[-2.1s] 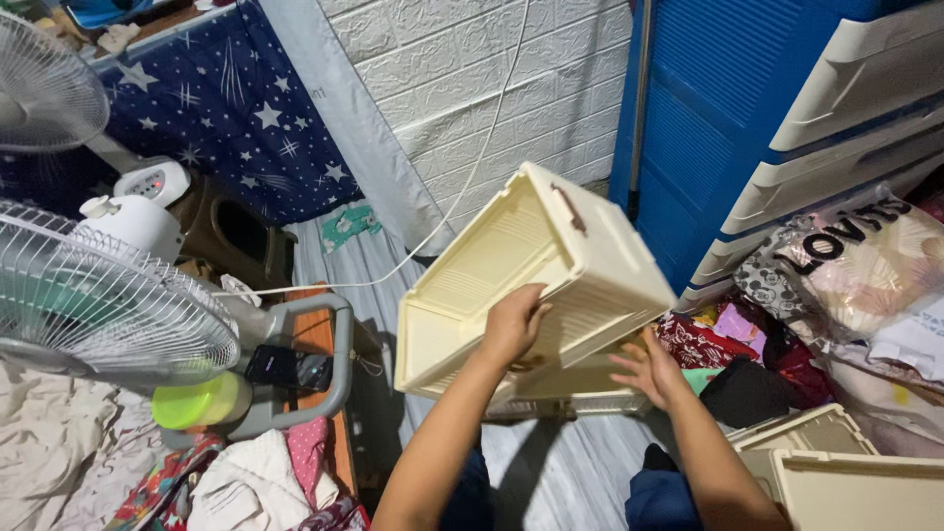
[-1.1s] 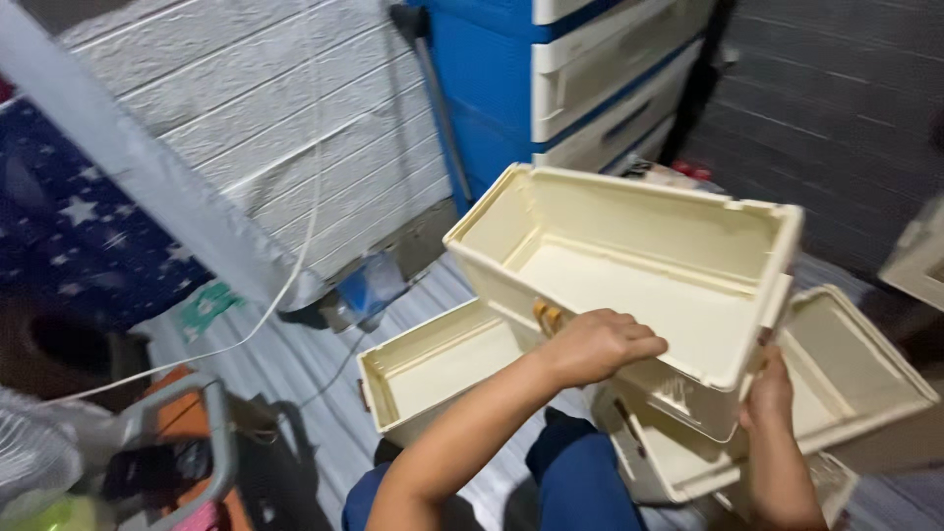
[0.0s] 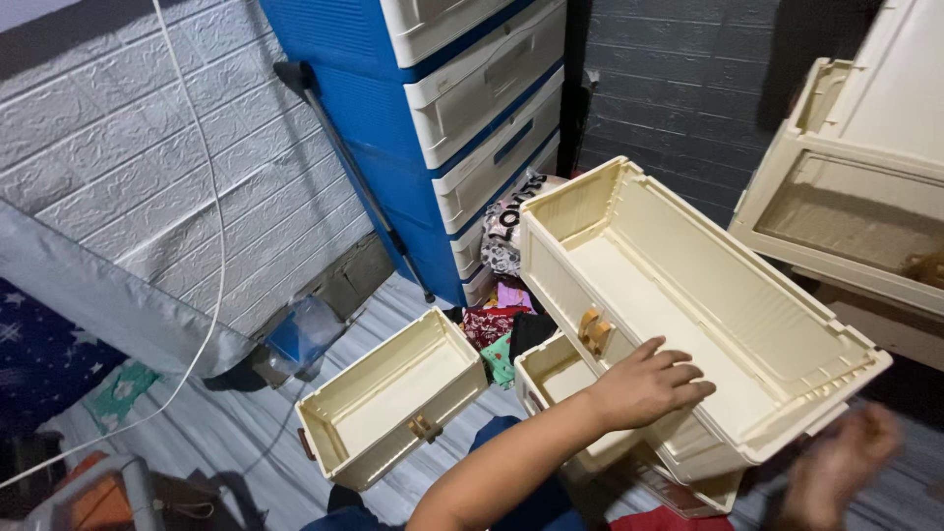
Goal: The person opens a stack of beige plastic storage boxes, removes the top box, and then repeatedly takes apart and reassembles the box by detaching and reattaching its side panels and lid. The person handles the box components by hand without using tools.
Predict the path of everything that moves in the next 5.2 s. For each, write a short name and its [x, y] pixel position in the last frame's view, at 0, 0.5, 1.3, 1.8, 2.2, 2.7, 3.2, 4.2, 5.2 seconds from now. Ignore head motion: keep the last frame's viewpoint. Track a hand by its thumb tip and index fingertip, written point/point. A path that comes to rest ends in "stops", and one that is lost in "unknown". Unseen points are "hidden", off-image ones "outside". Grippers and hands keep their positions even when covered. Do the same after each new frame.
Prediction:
beige plastic storage box: [693, 324] [609, 306] hidden hidden hidden hidden hidden hidden hidden
beige plastic storage box: [392, 398] [392, 398] [392, 398] [392, 398] [392, 398] [392, 398] [378, 384] [363, 379] [366, 362]
left hand: [683, 399]/[712, 386] [485, 378]/[486, 341] [274, 393]/[250, 377] [274, 366]/[247, 359] [277, 363]/[253, 355] [280, 366]/[262, 357] [332, 398]/[333, 387] [317, 366]/[325, 358] [336, 398]/[312, 390]
right hand: [855, 411]/[848, 407] [542, 345]/[542, 331] [361, 333]/[361, 325] [320, 324]/[320, 318] [309, 323]/[308, 317] [314, 335]/[312, 330] [325, 342]/[325, 336] [381, 358]/[373, 344] [408, 330]/[414, 329]

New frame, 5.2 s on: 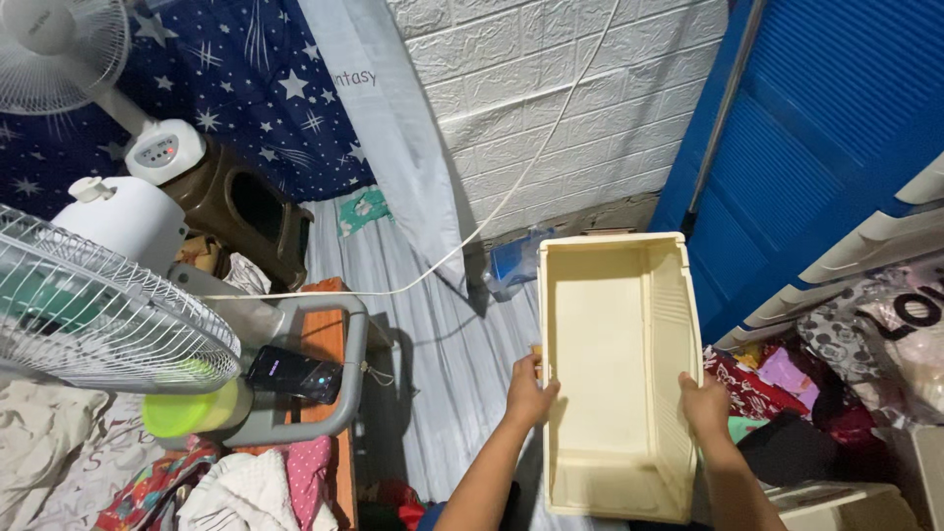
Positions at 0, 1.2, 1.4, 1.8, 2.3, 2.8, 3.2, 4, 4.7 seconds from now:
beige plastic storage box: [617, 376] [590, 380] [582, 381] [561, 395] [576, 396] [566, 388] [560, 383] [592, 363] [576, 364]
left hand: [557, 383]/[536, 355] [537, 404]/[520, 388] [541, 408]/[522, 393] [536, 407]/[516, 398] [537, 401]/[526, 378] [546, 390]/[532, 383] [551, 386]/[536, 382] [509, 353]/[490, 347] [506, 355]/[491, 350]
right hand: [682, 369]/[686, 368] [620, 324]/[622, 313] [586, 364]/[583, 347] [554, 440]/[555, 429] [588, 396]/[594, 385] [570, 378]/[581, 364] [553, 365]/[572, 352] [579, 354]/[607, 341] [570, 359]/[598, 335]

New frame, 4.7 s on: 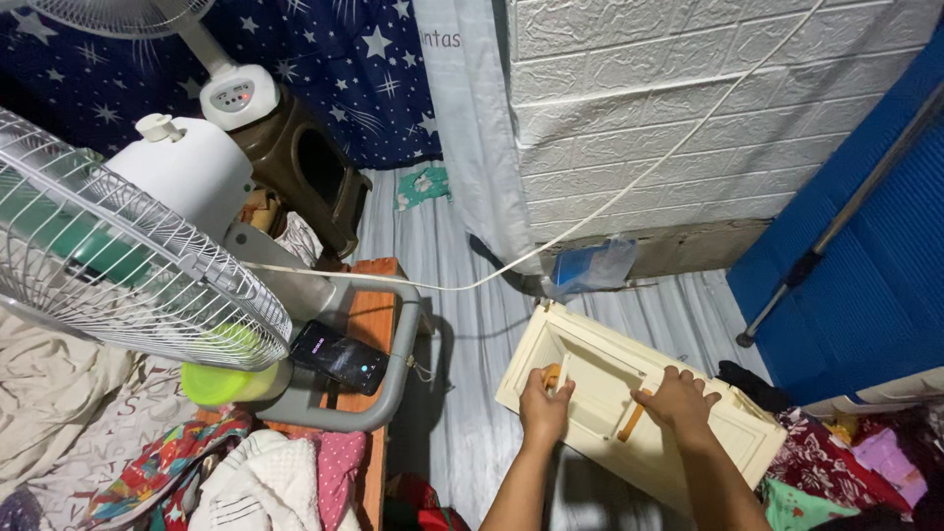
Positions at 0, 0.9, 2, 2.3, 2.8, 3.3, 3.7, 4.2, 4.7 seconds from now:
beige plastic storage box: [637, 401] [640, 413] [641, 409] [637, 418] [629, 423] [642, 417] [643, 423] [635, 427] [639, 430]
left hand: [570, 384]/[552, 374] [567, 384]/[551, 377] [571, 400]/[557, 378] [568, 407]/[556, 384] [550, 396]/[536, 378] [553, 411]/[546, 388] [538, 425]/[537, 401] [523, 436]/[522, 396] [548, 438]/[540, 394]
right hand: [635, 397]/[669, 375] [638, 406]/[661, 361] [656, 446]/[662, 419] [640, 446]/[648, 430] [700, 429]/[718, 438] [634, 482]/[640, 473] [643, 448]/[650, 453] [641, 474]/[643, 454] [651, 463]/[652, 441]

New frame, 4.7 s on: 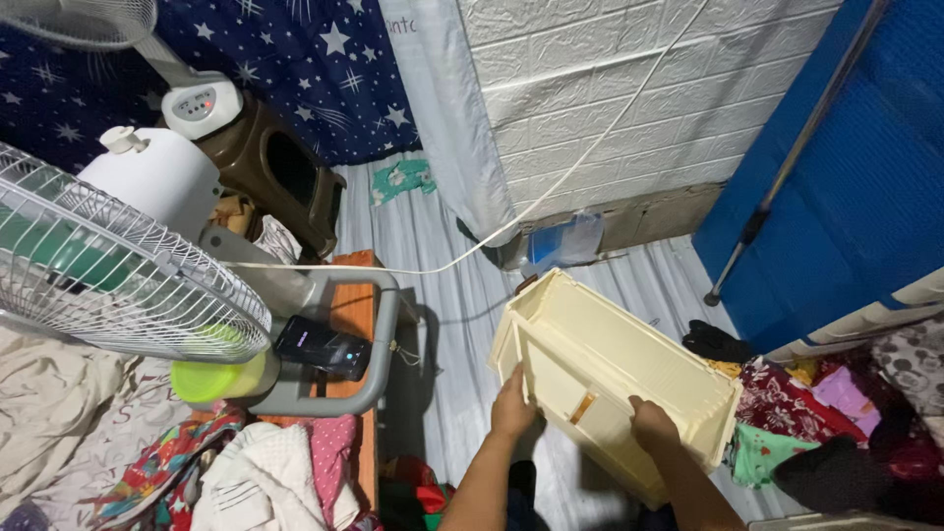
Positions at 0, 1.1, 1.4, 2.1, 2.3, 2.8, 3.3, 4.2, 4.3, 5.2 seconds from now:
beige plastic storage box: [614, 383] [621, 380] [623, 381] [629, 349] [632, 334] [623, 309] [634, 324] [621, 324] [619, 327] [629, 345]
left hand: [531, 399]/[520, 360] [577, 393]/[547, 382] [578, 386]/[547, 372] [597, 373]/[563, 352] [596, 364]/[564, 346] [594, 347]/[560, 334] [595, 356]/[568, 334] [576, 362]/[571, 356] [563, 362]/[556, 354] [517, 299]/[514, 278]
right hand: [627, 412]/[628, 393] [605, 425]/[595, 407] [611, 423]/[600, 407] [633, 407]/[626, 396] [629, 393]/[624, 385] [634, 369]/[626, 363] [658, 288]/[659, 266] [658, 280]/[658, 278] [657, 281]/[658, 280] [653, 302]/[654, 298]

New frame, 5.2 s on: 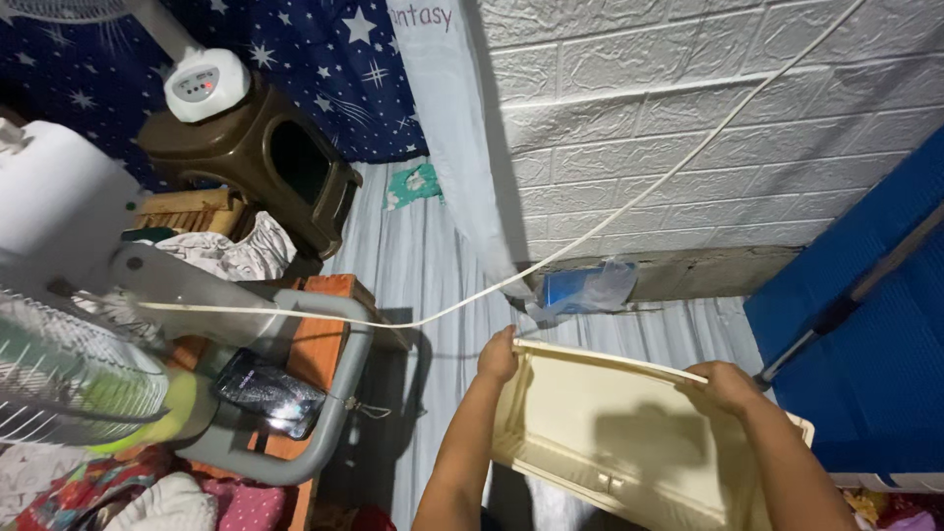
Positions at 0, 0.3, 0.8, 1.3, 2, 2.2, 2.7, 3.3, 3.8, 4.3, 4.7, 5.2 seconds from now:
beige plastic storage box: [642, 435] [644, 434] [672, 463] [651, 483] [640, 478] [640, 483] [660, 468] [666, 446] [665, 449] [667, 447] [670, 448] [673, 452]
left hand: [514, 351]/[515, 325] [517, 353]/[515, 333] [558, 391]/[552, 364] [545, 399]/[546, 370] [512, 376]/[516, 354] [519, 366]/[516, 348] [553, 361]/[548, 341] [569, 426]/[507, 393] [557, 420]/[499, 389] [530, 392]/[516, 374] [539, 402]/[528, 383] [534, 394]/[531, 382]
right hand: [680, 386]/[683, 379] [695, 380]/[683, 372] [563, 381]/[558, 358] [567, 383]/[551, 365] [555, 379]/[555, 364] [544, 405]/[546, 377] [514, 421]/[521, 416] [554, 360]/[551, 358] [532, 370]/[550, 346] [524, 415]/[515, 386] [535, 427]/[535, 406] [532, 419]/[537, 401]

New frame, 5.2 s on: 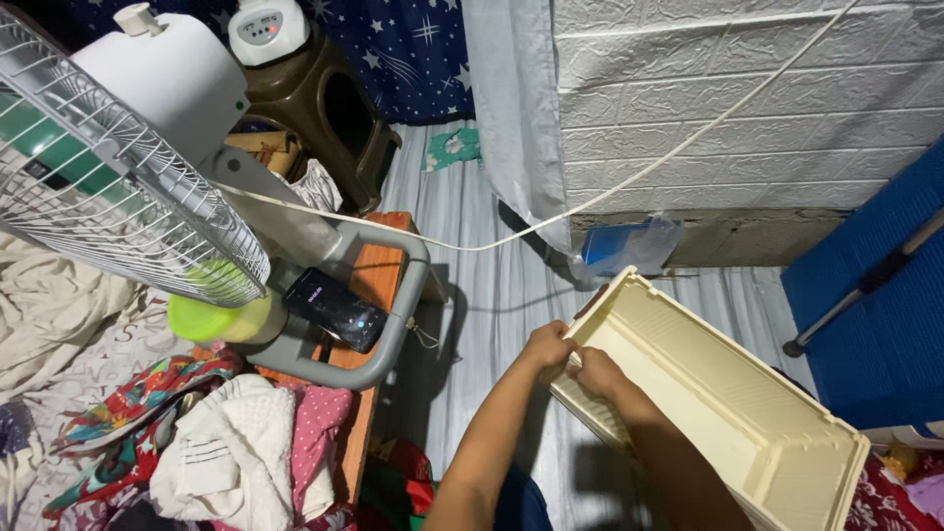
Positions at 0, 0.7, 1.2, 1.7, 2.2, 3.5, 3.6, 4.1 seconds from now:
beige plastic storage box: [705, 401] [663, 397] [604, 411] [576, 389] [571, 369] [549, 378] [548, 381] [554, 373]
left hand: [573, 343]/[569, 334] [528, 347]/[527, 336] [500, 353]/[490, 329] [646, 371]/[657, 345] [640, 351]/[640, 328] [649, 339]/[653, 336] [646, 346]/[652, 341] [653, 333]/[664, 329]
right hand: [568, 369]/[572, 355] [579, 363]/[583, 345] [702, 396]/[704, 388] [675, 373]/[680, 358] [684, 373]/[700, 347] [660, 337]/[668, 325] [657, 344]/[662, 333] [669, 353]/[668, 327]

